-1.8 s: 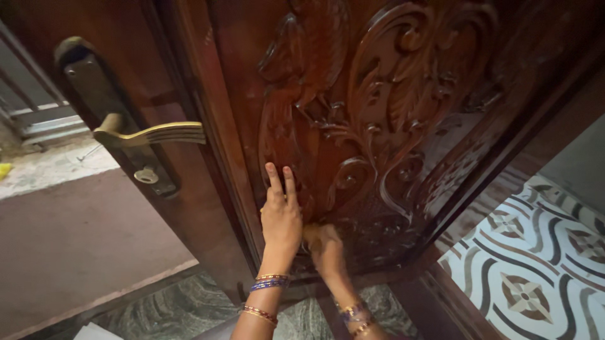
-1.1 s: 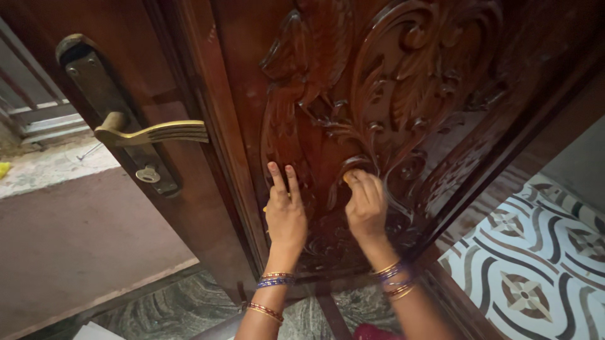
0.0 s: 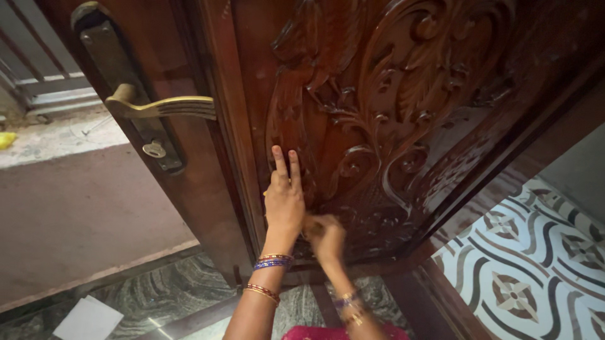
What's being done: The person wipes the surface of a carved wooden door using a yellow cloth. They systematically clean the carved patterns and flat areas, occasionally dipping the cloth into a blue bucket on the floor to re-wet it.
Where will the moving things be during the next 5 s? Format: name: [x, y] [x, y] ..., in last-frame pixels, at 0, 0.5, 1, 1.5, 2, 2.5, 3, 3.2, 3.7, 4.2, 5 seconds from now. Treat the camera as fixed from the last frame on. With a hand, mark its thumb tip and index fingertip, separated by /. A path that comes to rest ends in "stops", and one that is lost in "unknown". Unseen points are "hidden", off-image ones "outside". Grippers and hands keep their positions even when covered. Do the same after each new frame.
yellow cloth: [311, 226] [326, 222] [324, 181] [315, 140] [327, 136] [319, 201] [313, 138] [320, 177] [350, 151] [417, 137] [387, 165]
small yellow cloth scrap: hidden [265, 196] hidden hidden hidden hidden hidden [265, 195] [296, 189] [331, 182] [331, 180]
left hand: [286, 189]/[290, 152] [287, 190]/[291, 154] [290, 190]/[290, 154] [288, 190]/[291, 153] [286, 192]/[290, 153] [289, 191]/[290, 153] [289, 190]/[291, 154] [290, 190]/[289, 154] [319, 198]/[301, 171] [373, 171]/[375, 153] [370, 172]/[376, 154]
right hand: [324, 221]/[322, 216] [337, 214]/[334, 208] [326, 190]/[321, 180] [316, 150]/[317, 143] [332, 149]/[332, 144] [321, 206]/[315, 198] [316, 149]/[312, 137] [327, 175]/[321, 168] [358, 152]/[354, 147] [411, 152]/[412, 140] [392, 178]/[392, 171]

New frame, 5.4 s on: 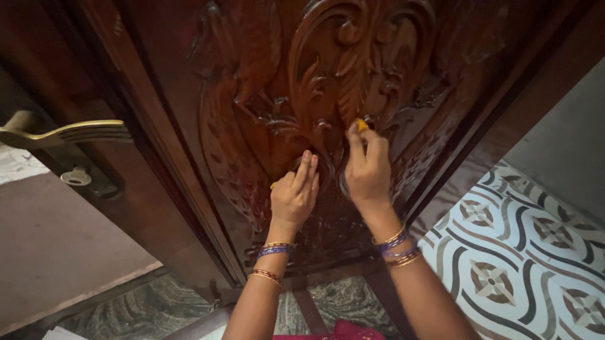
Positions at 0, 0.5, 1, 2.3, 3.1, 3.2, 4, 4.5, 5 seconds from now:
yellow cloth: [360, 126] [343, 136] [360, 134] [374, 142] [374, 194] [404, 174] [390, 144] [349, 190] [364, 168]
small yellow cloth scrap: [273, 186] [273, 185] [283, 182] [293, 181] [291, 183] [290, 183] [290, 186] stops
left hand: [314, 172]/[313, 154] [313, 171]/[313, 154] [317, 175]/[323, 153] [329, 174]/[338, 150] [325, 175]/[340, 152] [324, 175]/[339, 152] stops
right hand: [353, 140]/[354, 124] [342, 141]/[345, 132] [361, 150]/[359, 140] [359, 155]/[364, 146] [378, 199]/[377, 195] [404, 181]/[405, 183] [385, 157]/[390, 149] [347, 200]/[347, 194] [360, 174]/[363, 170]

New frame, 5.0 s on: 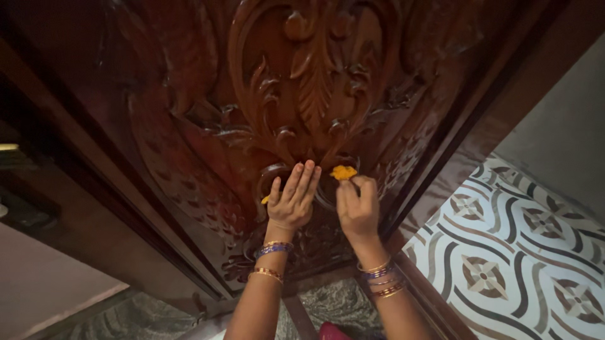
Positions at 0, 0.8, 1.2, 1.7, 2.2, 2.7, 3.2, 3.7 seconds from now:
yellow cloth: [343, 173] [343, 174] [337, 183] [380, 151] [385, 159] [395, 103] [393, 98] [383, 104]
small yellow cloth scrap: [266, 199] [266, 198] [264, 199] [268, 196] [309, 168] stops
left hand: [302, 183]/[315, 162] [304, 184]/[314, 162] [302, 185]/[312, 163] [299, 181]/[311, 159] [351, 158]/[359, 136] [350, 161]/[357, 138] stops
right hand: [340, 179]/[342, 176] [342, 186]/[343, 181] [334, 194]/[336, 186] [381, 162]/[384, 156] [387, 164]/[391, 160] [396, 114]/[401, 103] [387, 111]/[391, 103] [379, 121]/[382, 112]

